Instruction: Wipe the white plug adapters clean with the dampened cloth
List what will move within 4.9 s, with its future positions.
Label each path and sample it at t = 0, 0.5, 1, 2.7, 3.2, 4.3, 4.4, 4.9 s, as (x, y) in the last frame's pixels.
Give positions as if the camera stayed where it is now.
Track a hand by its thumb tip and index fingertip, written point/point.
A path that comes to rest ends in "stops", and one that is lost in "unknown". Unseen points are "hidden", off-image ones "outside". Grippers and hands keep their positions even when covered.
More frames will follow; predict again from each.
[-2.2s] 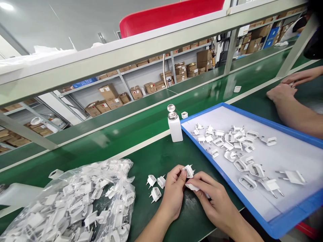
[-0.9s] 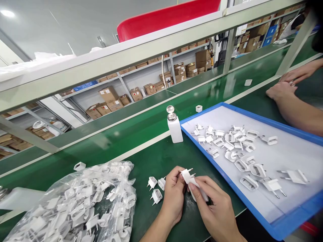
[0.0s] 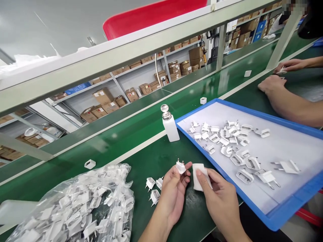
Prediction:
white cleaning cloth: (200, 176) (185, 193) (212, 183) (197, 182) (204, 184) (202, 170) (194, 172) (215, 170)
white plug adapter: (181, 167) (179, 172) (187, 185) (191, 193) (191, 185) (186, 173) (186, 174) (189, 175)
left hand: (179, 165)/(186, 167) (181, 174)/(185, 168) (186, 187)/(193, 179) (193, 184)/(200, 195) (187, 177)/(201, 194) (183, 168)/(193, 170) (185, 169)/(193, 174) (192, 178)/(192, 170)
right hand: (196, 174)/(192, 171) (190, 198)/(185, 206) (208, 188)/(202, 180) (203, 198)/(191, 189) (208, 188)/(203, 185) (205, 176)/(201, 175) (202, 179)/(195, 177) (214, 171)/(213, 171)

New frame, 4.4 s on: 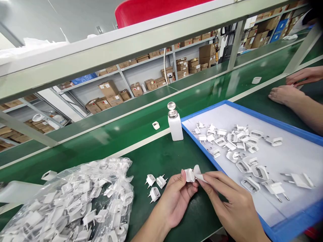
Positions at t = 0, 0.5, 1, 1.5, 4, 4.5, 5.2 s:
white cleaning cloth: (198, 174) (221, 175) (197, 176) (204, 178) (177, 101) (173, 114) (171, 114)
white plug adapter: (155, 194) (155, 194) (155, 194) (155, 194) (155, 194) (155, 194) (164, 200)
left hand: (188, 171)/(196, 176) (196, 180)/(195, 172) (197, 180)/(195, 179) (202, 184)/(197, 175) unknown
right hand: (206, 183)/(198, 180) (220, 176)/(219, 176) (201, 188)/(192, 177) (208, 185)/(203, 178) (177, 105)/(179, 107) (183, 116)/(172, 119) (180, 116)/(169, 121)

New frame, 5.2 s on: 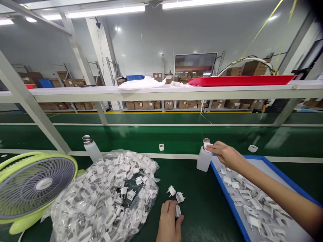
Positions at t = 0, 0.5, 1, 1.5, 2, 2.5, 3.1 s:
white cleaning cloth: (208, 146) (209, 146) (219, 196) (208, 212) (208, 232) (208, 230) (203, 218)
white plug adapter: (178, 211) (201, 226) (198, 226) (197, 227) stops
left hand: (176, 216)/(181, 205) (204, 237)/(203, 219) (194, 233)/(203, 219) (194, 230)/(201, 222) (189, 228)/(201, 220) stops
right hand: (216, 151)/(204, 149) (216, 151)/(207, 149) (223, 190)/(214, 189) (213, 223)/(206, 224) outside/(201, 228) outside/(200, 228) (210, 227)/(201, 231)

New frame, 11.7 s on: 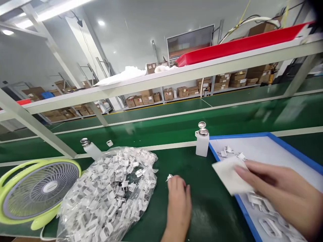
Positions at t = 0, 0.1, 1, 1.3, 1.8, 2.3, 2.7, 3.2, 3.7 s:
white cleaning cloth: hidden hidden (201, 133) (202, 134) (201, 134) (200, 135) (208, 160) (205, 195) (200, 205)
white plug adapter: hidden (178, 184) (194, 205) (194, 205) (194, 206) stops
left hand: (186, 187)/(191, 187) (176, 186)/(181, 180) (191, 210)/(195, 198) (190, 211)/(195, 198) (191, 211)/(196, 200) (191, 212)/(196, 200) (191, 211)/(196, 200) (190, 210)/(197, 202) (186, 211)/(198, 205)

